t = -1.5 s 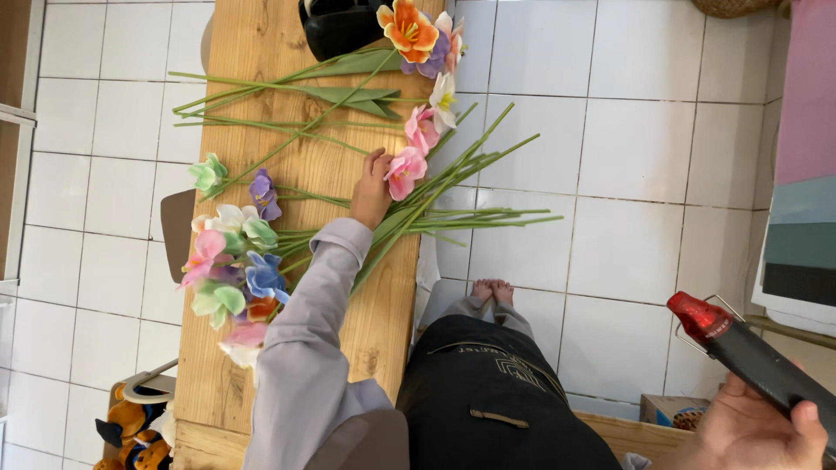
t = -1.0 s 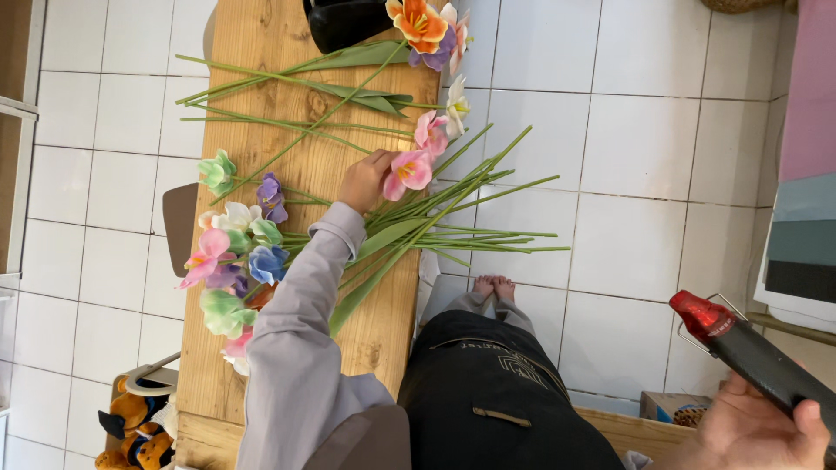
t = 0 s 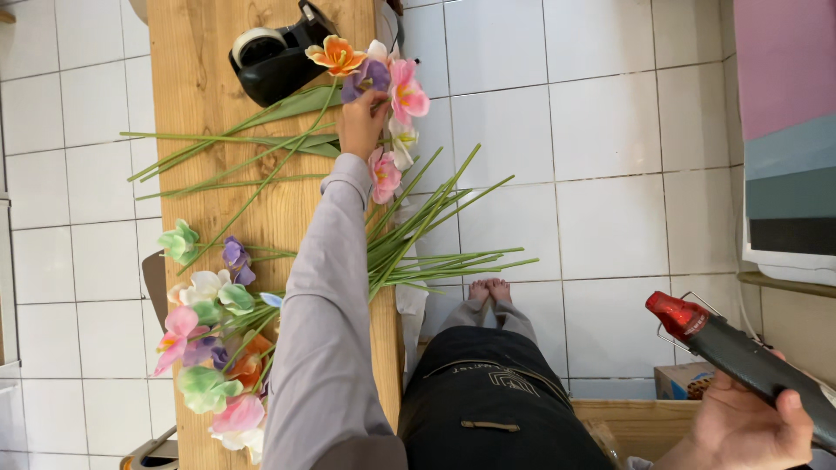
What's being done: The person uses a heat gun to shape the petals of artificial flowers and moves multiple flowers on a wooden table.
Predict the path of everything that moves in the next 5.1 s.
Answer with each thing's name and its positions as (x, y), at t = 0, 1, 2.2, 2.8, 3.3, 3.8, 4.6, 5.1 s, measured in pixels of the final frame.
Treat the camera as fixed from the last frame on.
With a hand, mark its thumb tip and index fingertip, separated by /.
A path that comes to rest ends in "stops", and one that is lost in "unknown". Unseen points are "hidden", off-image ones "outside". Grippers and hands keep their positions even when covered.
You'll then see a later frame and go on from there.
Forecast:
black heat gun with red nozzle: (742, 359) (737, 344) (761, 397) (782, 410) outside outside (731, 389) (801, 401)
blue artificial flower: (272, 300) (272, 300) (400, 231) (432, 212) (505, 226) (623, 240) outside outside
pink artificial flower: (406, 91) (420, 109) stops
left hand: (389, 103)/(387, 97) (357, 192)/(357, 202) (409, 242)/(427, 241) (445, 236)/(446, 241) (515, 273)/(517, 277) (587, 306)/(582, 313) (707, 435)/(758, 458) (487, 333)/(499, 331)
right hand: (790, 393)/(800, 377) (781, 371)/(786, 350) (801, 428)/(801, 390) outside outside outside (699, 371)/(725, 368) outside

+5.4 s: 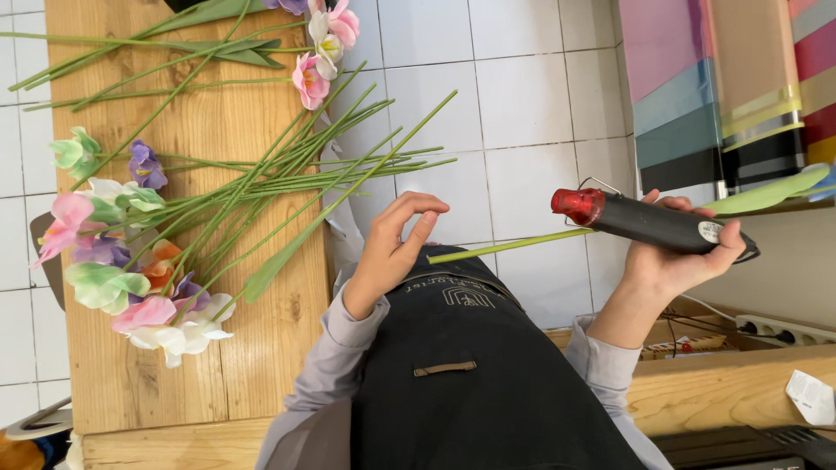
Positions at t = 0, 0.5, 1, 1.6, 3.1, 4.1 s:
black heat gun with red nozzle: (650, 223) (633, 243) (601, 243) (603, 244) (629, 274) (630, 279)
blue artificial flower: (725, 205) (701, 196) (661, 187) (664, 191) (700, 225) (705, 234)
left hand: (429, 212)/(442, 211) (510, 266)/(521, 239) (497, 275)/(486, 253) (485, 256)/(476, 246) (499, 270)/(495, 258) (497, 268)/(492, 265)
right hand: (734, 224)/(707, 224) (727, 239)/(694, 228) (689, 227)/(654, 221) (687, 236)/(656, 225) (715, 284)/(696, 256) (721, 294)/(703, 266)

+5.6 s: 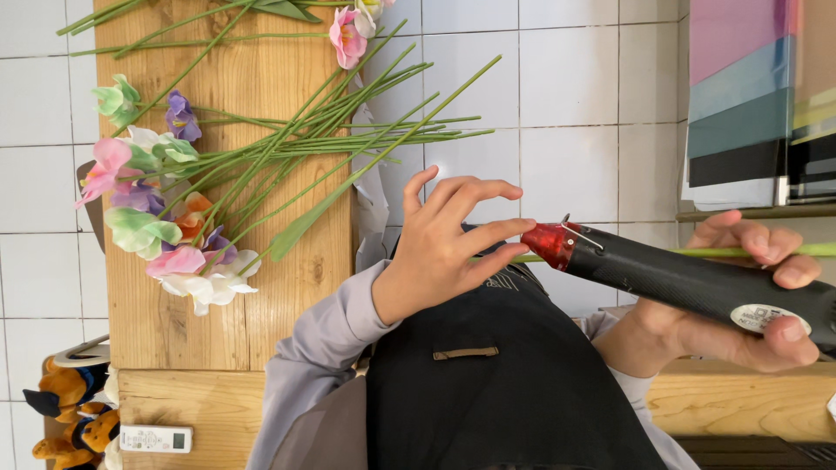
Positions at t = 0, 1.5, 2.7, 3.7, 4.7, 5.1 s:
black heat gun with red nozzle: (679, 281) (682, 308) (684, 292) (683, 251) (681, 300) (684, 310)
blue artificial flower: (745, 252) (733, 279) (728, 268) (773, 209) (732, 272) (738, 280)
left hand: (531, 238)/(527, 226) (542, 253)/(529, 248) (542, 237)/(539, 239) (531, 248)/(533, 220) (530, 264)/(515, 269) (532, 274)/(514, 278)
right hand: (793, 319)/(781, 284) (814, 374)/(799, 326) (808, 352)/(798, 306) (795, 261)/(773, 239) (820, 361)/(811, 316) (827, 373)/(816, 317)

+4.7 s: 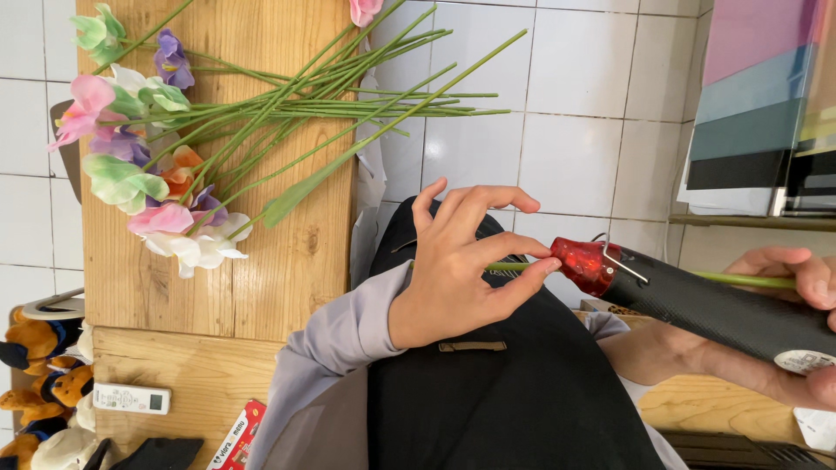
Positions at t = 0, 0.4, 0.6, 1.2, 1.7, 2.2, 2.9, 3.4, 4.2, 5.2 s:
black heat gun with red nozzle: (699, 304) (699, 314) (699, 312) (700, 313) (702, 304) (701, 306) (700, 309) (698, 310) (692, 294) (677, 228)
blue artificial flower: (758, 281) (761, 289) (765, 289) (765, 292) (768, 280) (767, 282) (765, 284) (763, 286) (743, 266) (786, 200)
left hand: (557, 255)/(541, 258) (558, 265)/(538, 267) (561, 267)/(545, 270) (563, 259)/(549, 264) (563, 268)/(554, 271) (553, 262)/(544, 268) (554, 268)/(546, 274) (555, 267)/(547, 271) (557, 262)/(537, 268) (508, 220)/(486, 222)
right hand: outside/(835, 333) outside outside outside outside outside outside outside (827, 345)/(815, 305) (774, 238)/(747, 224)

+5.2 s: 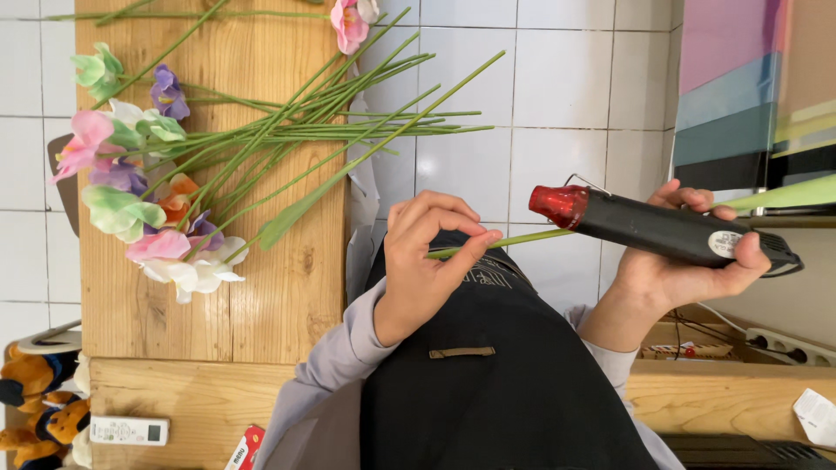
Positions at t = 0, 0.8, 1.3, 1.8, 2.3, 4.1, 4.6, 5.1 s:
black heat gun with red nozzle: (660, 231) (644, 250) (616, 245) (626, 241) (583, 236) hidden hidden (678, 253)
blue artificial flower: (758, 200) (776, 193) (824, 163) (823, 199) (820, 149) (488, 169) (492, 170) (488, 183)
left hand: (496, 231)/(476, 234) (487, 236)/(476, 271) (636, 153)/(610, 155) (812, 128)/(800, 96) (818, 150)/(772, 148) (453, 180)/(456, 172) (446, 181)/(454, 170) (441, 188)/(448, 183)
right hand: (750, 237)/(724, 224) (759, 275)/(680, 232) (736, 267)/(658, 228) (735, 270)/(667, 229) (678, 248)/(618, 220) unknown

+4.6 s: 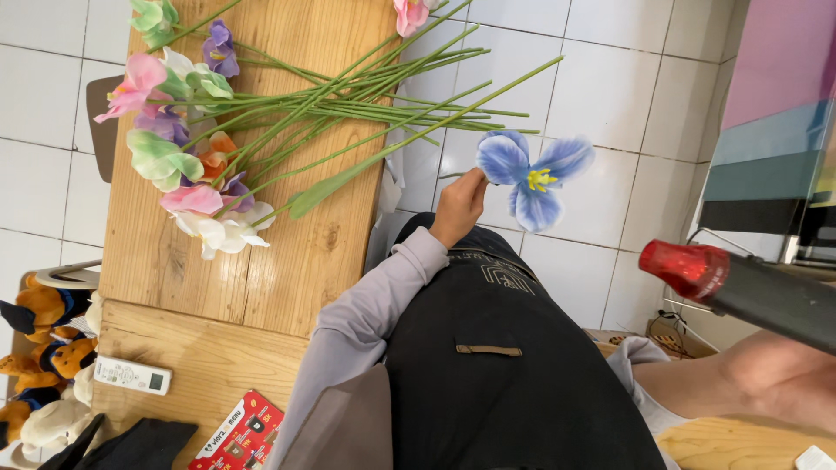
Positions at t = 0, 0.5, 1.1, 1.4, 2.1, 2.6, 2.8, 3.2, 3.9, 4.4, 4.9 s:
black heat gun with red nozzle: hidden (715, 291) (710, 261) (695, 263) (666, 321) (672, 339) (671, 342) (664, 339) (665, 320) (658, 326) (670, 313)
blue artificial flower: (530, 179) (524, 191) (497, 200) (485, 197) (502, 241) (507, 249) (507, 252) (509, 254) stops
left hand: (481, 182)/(492, 173) (476, 189)/(484, 185) (445, 198)/(453, 185) (432, 194)/(442, 183) (456, 207)/(480, 203) (463, 205)/(484, 206) stops

